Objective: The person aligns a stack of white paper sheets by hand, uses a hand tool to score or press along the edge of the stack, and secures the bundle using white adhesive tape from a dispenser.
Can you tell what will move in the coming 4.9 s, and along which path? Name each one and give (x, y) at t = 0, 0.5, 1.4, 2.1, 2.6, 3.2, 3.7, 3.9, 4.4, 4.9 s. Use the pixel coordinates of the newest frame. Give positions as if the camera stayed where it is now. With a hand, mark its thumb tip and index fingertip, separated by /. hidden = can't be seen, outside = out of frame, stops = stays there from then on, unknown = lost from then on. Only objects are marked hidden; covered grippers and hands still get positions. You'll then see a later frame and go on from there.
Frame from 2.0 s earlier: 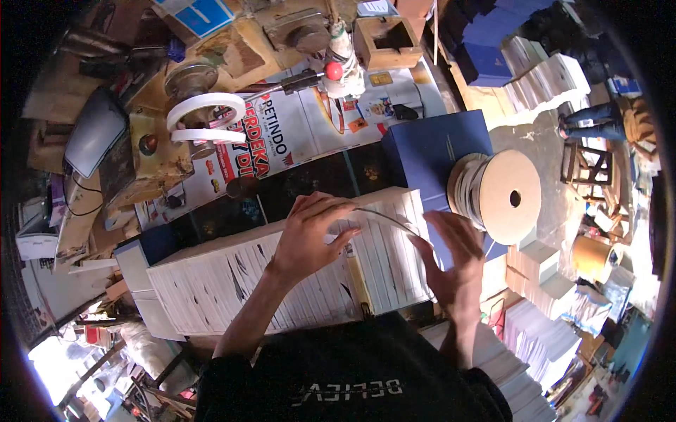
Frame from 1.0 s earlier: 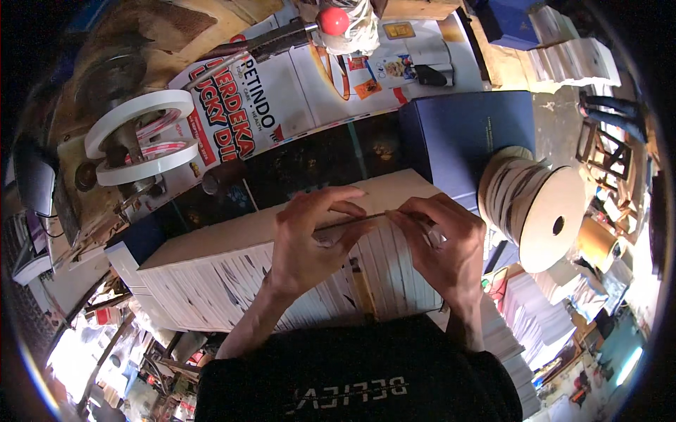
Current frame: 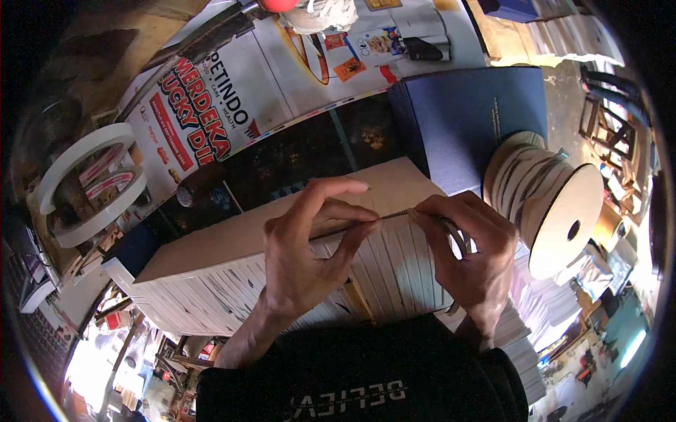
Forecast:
yellow utility knife: (358, 298) (358, 298) (358, 298) (358, 298) (358, 298) (358, 298) (358, 298) (358, 298) (358, 279) (356, 275)
white ribbon strip from spool: (394, 214) (417, 216) (438, 208) (433, 206) (433, 205) (440, 191) (425, 172) (394, 178) (459, 162) (459, 162)
left hand: (370, 226)/(358, 183) (389, 220)/(382, 180) (420, 221)/(456, 162) (414, 215)/(428, 148) (409, 206)/(419, 136) (437, 201)/(419, 140) (337, 217)/(311, 188) (285, 221)/(268, 208) (193, 249)/(182, 242) (56, 223)/(20, 241)
right hand: (426, 216)/(425, 206) (447, 228)/(448, 210) (462, 216)/(464, 204) (462, 203)/(462, 196) (463, 200)/(462, 194) (462, 198)/(461, 190) (467, 192)/(474, 178) (416, 220)/(417, 210) (372, 279)/(387, 271) (371, 272)/(385, 262)

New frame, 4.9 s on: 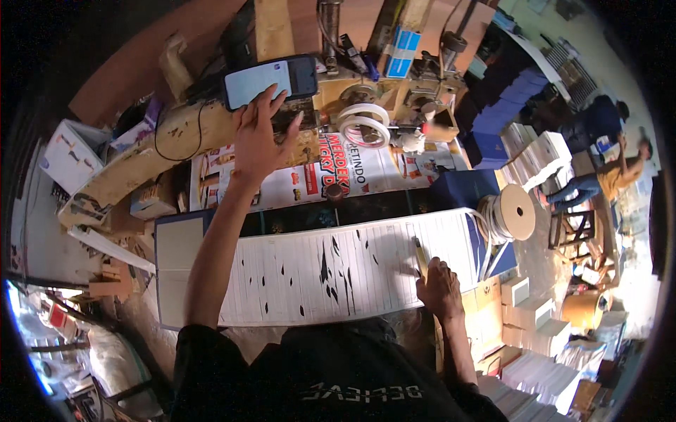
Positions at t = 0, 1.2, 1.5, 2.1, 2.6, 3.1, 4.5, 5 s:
yellow utility knife: (423, 262) (432, 259) (432, 259) (433, 259) (435, 262) (490, 259) (482, 193) (477, 200)
left hand: (297, 117)/(277, 85) (290, 122)/(281, 87) (288, 117)/(268, 79) (290, 124)/(269, 91) (307, 138)/(293, 106) (394, 216)/(393, 210) (460, 207)/(458, 207) (461, 207)/(461, 206)
right hand: (423, 280)/(432, 270) (430, 280)/(439, 263) (431, 278)/(440, 264) (435, 277)/(438, 267) (433, 275)/(433, 268) (487, 265)/(482, 264) (482, 174)/(474, 178) (475, 183)/(472, 183)

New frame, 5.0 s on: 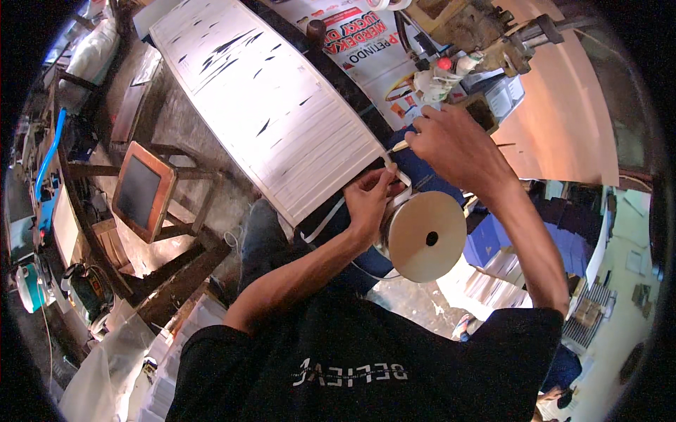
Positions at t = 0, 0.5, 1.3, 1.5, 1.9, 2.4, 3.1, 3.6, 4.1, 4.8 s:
yellow utility knife: (404, 145) (395, 149) (389, 148) (393, 146) (396, 145) (435, 160) (484, 184) (428, 196) (442, 210) (483, 231)
white ribbon strip from spool: (391, 167) (392, 165) (390, 163) (391, 164) (391, 166) (389, 170) (420, 182) (372, 169) (357, 213) (387, 279)
short white ribbon piece: hidden hidden hidden hidden hidden hidden (385, 157) (351, 122) (323, 215) (197, 184)
left hand: (391, 166)/(395, 173) (395, 165)/(397, 174) (392, 165)/(396, 173) (393, 166)/(396, 174) (391, 166)/(395, 175) (391, 168)/(394, 176) (411, 183)/(415, 167) (359, 148)/(388, 143) (350, 216)/(363, 209) (171, 226)/(165, 226)
right hand: (427, 147)/(425, 143) (416, 144)/(409, 144) (406, 144)/(402, 145) (408, 139)/(406, 141) (408, 138)/(406, 139) (423, 119)/(424, 116) (446, 194)/(457, 179) (393, 189)/(414, 212) (387, 221)/(414, 232) (433, 240)/(439, 247)

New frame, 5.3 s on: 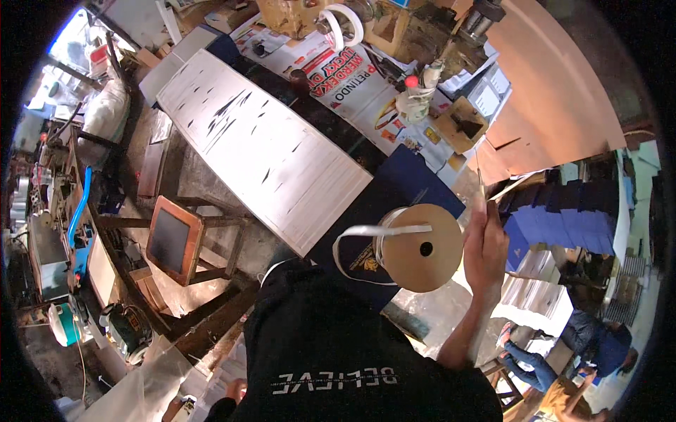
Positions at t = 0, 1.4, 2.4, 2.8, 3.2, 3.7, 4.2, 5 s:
yellow utility knife: (481, 198) hidden hidden hidden hidden hidden (443, 252) (443, 252)
dark brown cylindrical block: (300, 82) (300, 82) (300, 82) (300, 82) (300, 82) (316, 96) (301, 286) (287, 267)
left hand: (251, 359)/(253, 357) (234, 288)/(226, 279) (244, 114)/(243, 84) (245, 114)/(245, 84) (240, 117)/(249, 87) (243, 121)/(257, 86) (299, 218)/(333, 221) (328, 222)/(348, 239)
right hand: (471, 206)/(474, 214) (349, 262)/(356, 255) outside outside outside (309, 96)/(321, 89) (305, 288)/(338, 313) (291, 266)/(318, 282)

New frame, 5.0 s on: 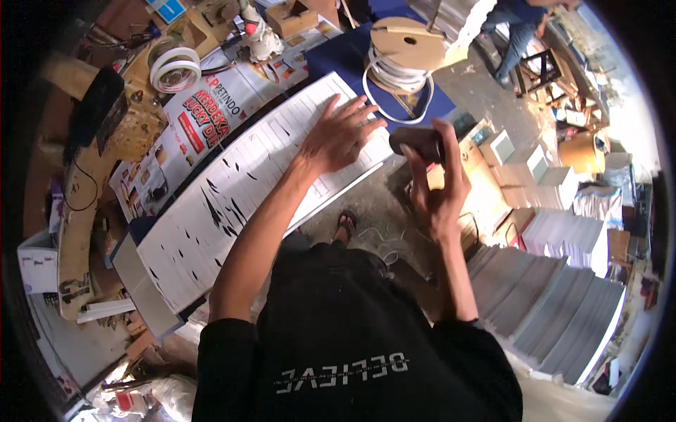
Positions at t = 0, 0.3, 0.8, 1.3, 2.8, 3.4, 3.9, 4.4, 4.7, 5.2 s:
dark brown cylindrical block: (416, 143) (403, 146) (361, 173) (318, 209) (178, 320) (148, 335) (158, 315) (116, 257) (120, 240) (133, 235)
left hand: (364, 133)/(384, 117) (345, 140)/(351, 112) (266, 215)/(247, 185) (210, 280)/(178, 273) (180, 312)/(185, 311) (169, 307)/(155, 314) (174, 304)/(158, 313) (156, 300)/(147, 316) (162, 303)/(151, 316) (160, 268)/(134, 262)
right hand: (411, 151)/(435, 114) (396, 155)/(416, 116) (361, 179)/(359, 141) (324, 223)/(319, 193) (198, 314)/(166, 313) (169, 334)/(139, 340) (172, 322)/(147, 310) (123, 255)/(104, 247) (130, 242)/(115, 227) (144, 240)/(126, 218)

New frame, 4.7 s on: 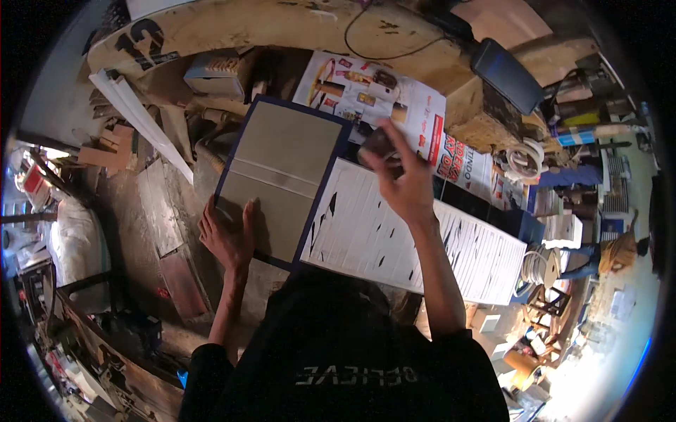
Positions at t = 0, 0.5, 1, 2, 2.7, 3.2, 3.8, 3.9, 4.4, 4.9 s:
dark brown cylindrical block: (378, 147) (403, 175) (452, 195) (537, 239) (537, 243) (479, 183) (509, 203) stops
left hand: (249, 204)/(212, 194) (316, 190)/(297, 146) (361, 195)/(368, 158) (455, 239)/(468, 213) (453, 242)/(466, 213) (509, 87)/(463, 40) (501, 89)/(451, 42) (497, 88)/(447, 43) (507, 119)/(518, 97) (503, 118)/(518, 94)
right hand: (368, 156)/(377, 123) (393, 183)/(415, 153) (440, 202)/(462, 179) (527, 238)/(551, 237) (527, 241)/(548, 233) (475, 188)/(482, 175) (507, 214)/(527, 197) (521, 228)/(535, 217) (495, 269)/(502, 260) (501, 267)/(511, 257)

